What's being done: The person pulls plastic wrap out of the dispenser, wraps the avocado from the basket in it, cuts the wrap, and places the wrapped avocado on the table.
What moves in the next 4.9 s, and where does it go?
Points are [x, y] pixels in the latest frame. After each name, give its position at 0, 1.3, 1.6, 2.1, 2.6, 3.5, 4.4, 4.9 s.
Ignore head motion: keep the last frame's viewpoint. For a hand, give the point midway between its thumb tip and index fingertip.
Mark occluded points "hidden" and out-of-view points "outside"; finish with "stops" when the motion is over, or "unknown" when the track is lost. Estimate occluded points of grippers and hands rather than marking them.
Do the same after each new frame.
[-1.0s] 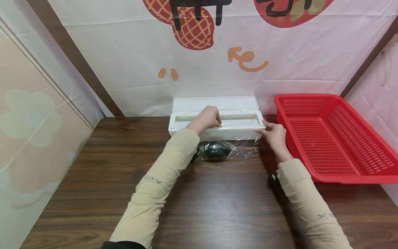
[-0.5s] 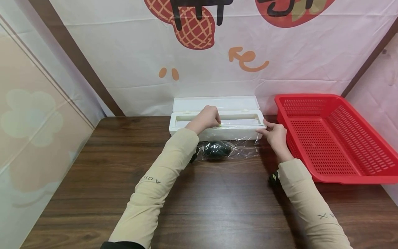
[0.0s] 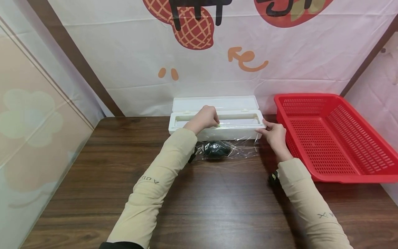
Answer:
small green slide cutter: [218, 125] [212, 125] [211, 125] [210, 125] [207, 125] [203, 126] [199, 126] [197, 126]
left hand: [211, 125] [205, 126] [204, 125] [202, 126] [201, 126] [196, 126] [192, 126] [189, 126]

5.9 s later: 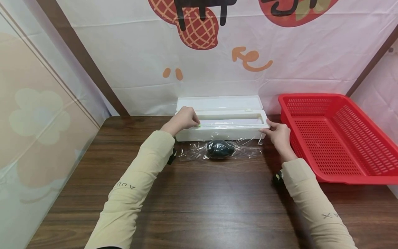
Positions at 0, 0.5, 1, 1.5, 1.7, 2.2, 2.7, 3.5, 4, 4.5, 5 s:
small green slide cutter: [198, 125] [197, 125] [196, 125] [195, 125] [194, 125] [193, 126] [189, 125] [185, 126] [183, 126] stops
left hand: [191, 125] [190, 125] [189, 126] [188, 126] [187, 126] [186, 126] [183, 126] [178, 127] [176, 127] stops

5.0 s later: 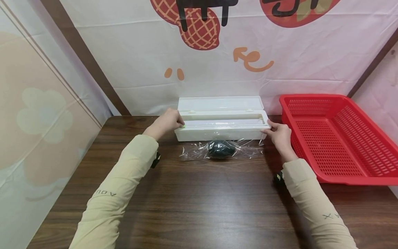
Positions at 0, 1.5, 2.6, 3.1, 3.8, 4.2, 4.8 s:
left hand: [176, 126] [183, 128] [184, 130] [182, 133] [180, 140] [178, 146] [179, 153]
right hand: [257, 124] [257, 124] [255, 125] [255, 130] [257, 139] [257, 146] [254, 149]

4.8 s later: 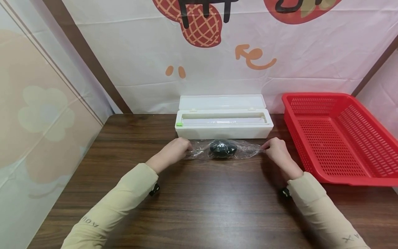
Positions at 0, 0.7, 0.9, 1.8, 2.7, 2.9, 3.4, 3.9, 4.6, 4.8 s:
dark green avocado: [223, 149] [223, 147] [223, 147] [223, 147] [223, 146] [223, 146] [223, 148] [224, 153] [226, 160] [226, 162]
clear plastic wrap sheet: [225, 149] [224, 149] [225, 148] [222, 148] [223, 148] [223, 148] [222, 151] [222, 156] [223, 167] [224, 171]
left hand: [180, 152] [183, 154] [184, 153] [204, 137] [212, 143] [212, 143] [211, 148] [212, 154] [213, 160] [213, 164]
right hand: [255, 148] [253, 151] [255, 150] [235, 138] [220, 144] [220, 144] [219, 147] [221, 151] [224, 153] [223, 154]

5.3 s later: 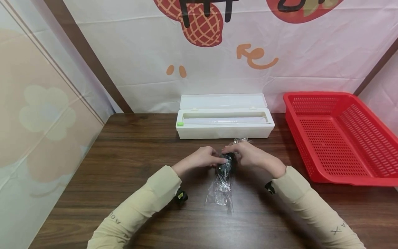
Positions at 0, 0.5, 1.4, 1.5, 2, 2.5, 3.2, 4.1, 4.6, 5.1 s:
left hand: [215, 163] [215, 162] [217, 157] [217, 157] [218, 157] [218, 153] [219, 152] [219, 151] [216, 153] [216, 155]
right hand: [224, 155] [226, 148] [229, 147] [228, 147] [227, 141] [226, 140] [225, 135] [224, 135] [221, 147] [220, 158]

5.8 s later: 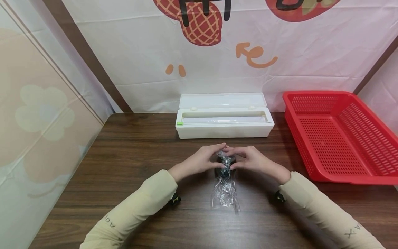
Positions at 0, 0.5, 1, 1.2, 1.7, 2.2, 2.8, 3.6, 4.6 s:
clear plastic wrap sheet: [226, 176] [226, 177] [228, 178] [228, 178] [229, 177] [233, 174] [234, 172] [227, 164] [228, 161]
left hand: [217, 155] [216, 162] [218, 165] [218, 165] [215, 157] [215, 156] [215, 159] [212, 163] [212, 164]

